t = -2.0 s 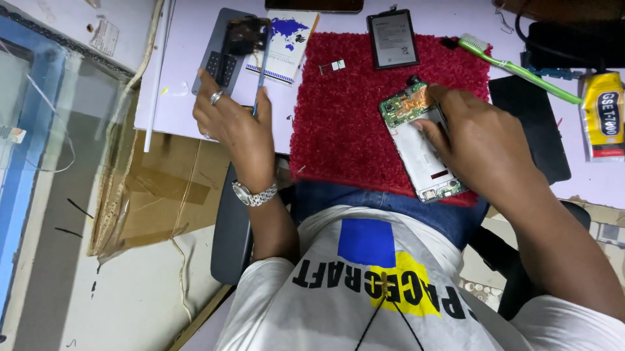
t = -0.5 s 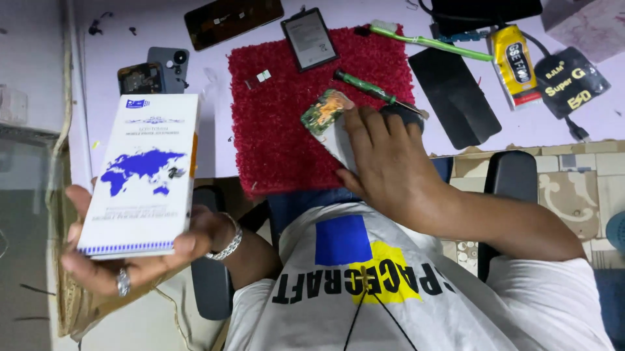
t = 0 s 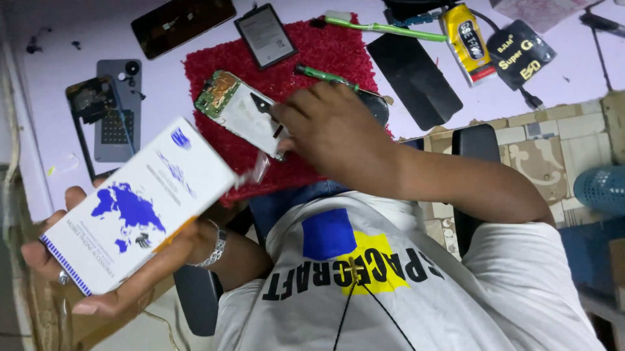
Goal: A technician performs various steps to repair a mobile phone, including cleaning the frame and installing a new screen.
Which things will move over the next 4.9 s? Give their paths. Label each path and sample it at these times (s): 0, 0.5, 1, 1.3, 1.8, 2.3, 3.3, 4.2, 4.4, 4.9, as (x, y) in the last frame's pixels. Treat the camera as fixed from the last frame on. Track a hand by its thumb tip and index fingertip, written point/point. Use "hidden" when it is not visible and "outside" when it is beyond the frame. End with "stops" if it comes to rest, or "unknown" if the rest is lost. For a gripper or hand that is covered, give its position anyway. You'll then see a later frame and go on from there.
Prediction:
white box with blue world map: (137, 208) (209, 211) (269, 156) (226, 143) (210, 142) (288, 180) (335, 212) (333, 209) (327, 209) (325, 203)
metal cutter blade: (260, 168) (342, 123) (330, 111) (343, 120) (382, 189) (486, 19) (341, 163) (351, 164) (357, 165) (360, 91)
left hand: (90, 308)/(27, 243) (118, 240)/(128, 156) (172, 149)/(218, 94) (140, 175)/(154, 120) (122, 199)/(100, 141) (214, 191)/(268, 119) (307, 161)/(376, 201) (295, 155)/(367, 172) (288, 161)/(358, 167) (281, 165)/(342, 129)
right hand: (279, 144)/(279, 110) (378, 115)/(381, 92) (341, 110)/(360, 121) (353, 124)/(347, 121) (346, 174)/(349, 172) (457, 17)/(459, 11) (360, 162)/(344, 154) (385, 153)/(342, 157) (378, 152)/(347, 161) (367, 91)/(362, 76)

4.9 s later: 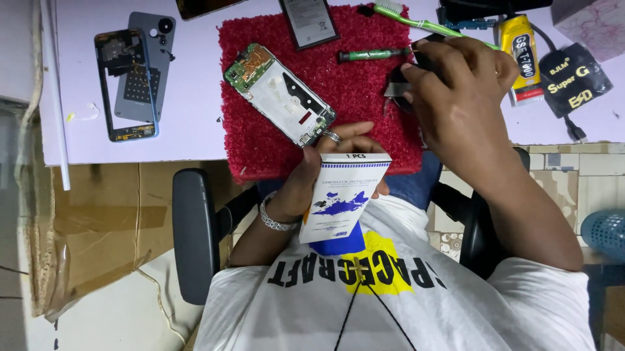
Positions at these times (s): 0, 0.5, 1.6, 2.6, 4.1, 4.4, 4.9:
white box with blue world map: (342, 197) (352, 158) (295, 155) (307, 160) (273, 139) (275, 139) (226, 123)
metal cutter blade: (398, 90) (422, 81) stops
white pouch with yellow print: hidden hidden hidden (370, 166) (366, 125) (380, 121) (400, 78)
left hand: (306, 151)/(371, 125) (347, 213)/(320, 122) (339, 141)/(347, 119) (361, 171)/(334, 128) (317, 122)/(303, 106) (319, 116)/(309, 107) (266, 131)/(226, 83)
right hand: (405, 91)/(404, 74) (380, 156)/(386, 133) (375, 153)/(371, 145) (393, 161)/(385, 146) (391, 137)/(408, 116) (388, 134)/(390, 111) (450, 82)/(462, 57)

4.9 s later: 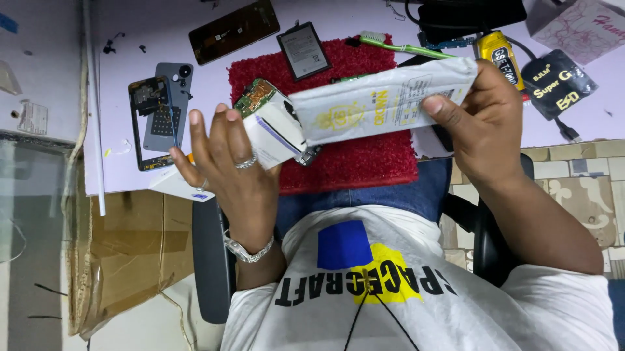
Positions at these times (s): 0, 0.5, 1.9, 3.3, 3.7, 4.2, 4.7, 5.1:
white box with blue world map: (234, 151) (132, 141) (162, 126) stops
metal cutter blade: (405, 101) (405, 101) (397, 105) (378, 167) (381, 168) (382, 164) (383, 174) (360, 203)
white pouch with yellow print: (383, 100) (338, 125) (294, 163) (311, 169) (314, 167) (318, 169) (315, 173) (293, 193)
left hand: (272, 156)/(231, 117) (202, 116)/(117, 84) (317, 155)/(299, 133) (354, 172)/(345, 142) (358, 181)/(351, 142) (361, 195)/(347, 137) (347, 184)/(339, 146) (333, 209)/(293, 163)
right hand: (426, 100)/(436, 78) (380, 173)/(379, 174) (402, 115)/(417, 104) (388, 173)/(385, 161) (388, 170)/(381, 162) (385, 166)/(382, 157) (391, 177)/(385, 162) (374, 221)/(370, 195)

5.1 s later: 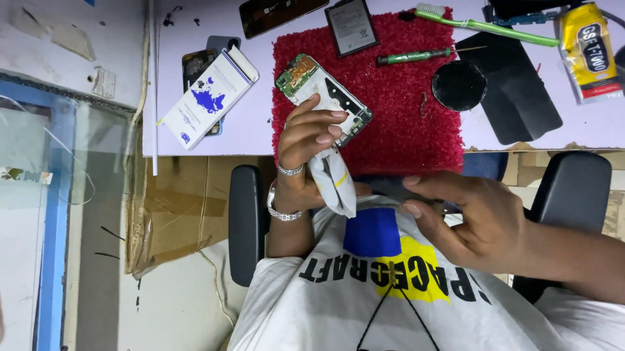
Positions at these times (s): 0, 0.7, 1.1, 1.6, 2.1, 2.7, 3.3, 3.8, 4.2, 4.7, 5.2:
metal cutter blade: (395, 189) (393, 180) (402, 173) (402, 163) (449, 87) (454, 84) (460, 81) stops
white pouch with yellow print: (327, 171) (354, 165) (368, 166) (366, 156) (345, 147) (348, 127) (331, 115) (301, 83) (219, 73) (208, 82) (208, 82)
replacement screen with orange flex cable: hidden hidden hidden hidden (355, 151) (404, 129) (428, 102) (457, 68) (434, 79) (429, 114) (351, 124)
left hand: (366, 191)/(329, 140) (382, 160)/(363, 136) (393, 156)/(381, 139) (394, 145)/(381, 125) (357, 130)/(337, 109) (403, 124)/(382, 96) (375, 100)/(360, 77) (324, 99)/(309, 43) (260, 73)/(143, 43) (425, 154)/(388, 105) (370, 148)/(391, 111)
right hand: (409, 210)/(408, 182) (402, 196)/(402, 174) (408, 186)/(412, 173) (419, 180)/(407, 168) (461, 91)/(456, 82) (413, 132)/(417, 123) (461, 107)/(465, 99) (491, 79)/(514, 54) (479, 77)/(496, 48) (451, 120)/(466, 90) (455, 178)/(465, 143)

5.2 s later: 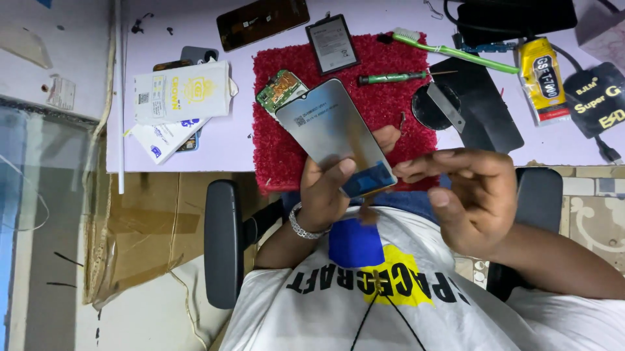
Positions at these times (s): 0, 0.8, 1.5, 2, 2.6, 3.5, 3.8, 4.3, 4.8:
phone chassis with green circuit board: (283, 96) (283, 96) (283, 96) (283, 96) (301, 112) (285, 133) (263, 141) (252, 162) (251, 164)
replacement screen with orange flex cable: (335, 138) (326, 124) (422, 128) (492, 93) (415, 103) (327, 83) (314, 94) (491, 134) (493, 157)
left hand: (355, 163)/(373, 127) (315, 149)/(341, 128) (368, 167)/(377, 132) (364, 151)/(337, 115) (315, 123)/(272, 102) (287, 149)/(284, 107) (283, 162)/(281, 118) (267, 191)/(242, 120) (208, 200)/(229, 122)
right hand: (437, 193)/(445, 160) (394, 153)/(366, 163) (422, 154)/(408, 141) (546, 121)/(433, 101) (448, 106)/(376, 100) (364, 60)/(293, 89) (364, 81)/(280, 101) (546, 197)/(492, 43) (476, 222)/(488, 82)

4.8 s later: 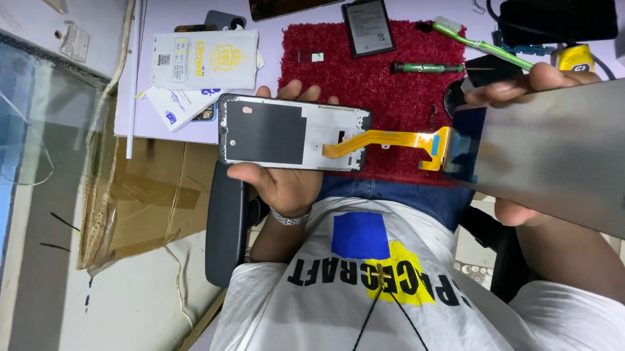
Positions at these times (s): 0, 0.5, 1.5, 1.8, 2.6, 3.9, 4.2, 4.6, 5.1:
phone chassis with green circuit board: (295, 134) (282, 139) (285, 145) (288, 144) (322, 163) (323, 170) (329, 177) (333, 179) (340, 181)
replacement screen with orange flex cable: (542, 154) (543, 171) (500, 115) (479, 157) (433, 183) (488, 127) (495, 137) (496, 153) (493, 172)
left hand: (232, 170)/(263, 91) (225, 185)/(247, 99) (259, 213)/(244, 116) (272, 217)/(246, 120) (321, 246)/(284, 138) (333, 251)/(288, 159) (336, 257)/(294, 165) (340, 264)/(295, 174) (355, 252)/(304, 178)
right hand: (510, 219)/(553, 74) (506, 225)/(567, 82) (457, 181)/(476, 96) (435, 202)/(465, 75) (398, 218)/(413, 114) (389, 151)/(413, 77) (385, 149)/(412, 79) (384, 146)/(412, 82) (417, 150)/(393, 134)

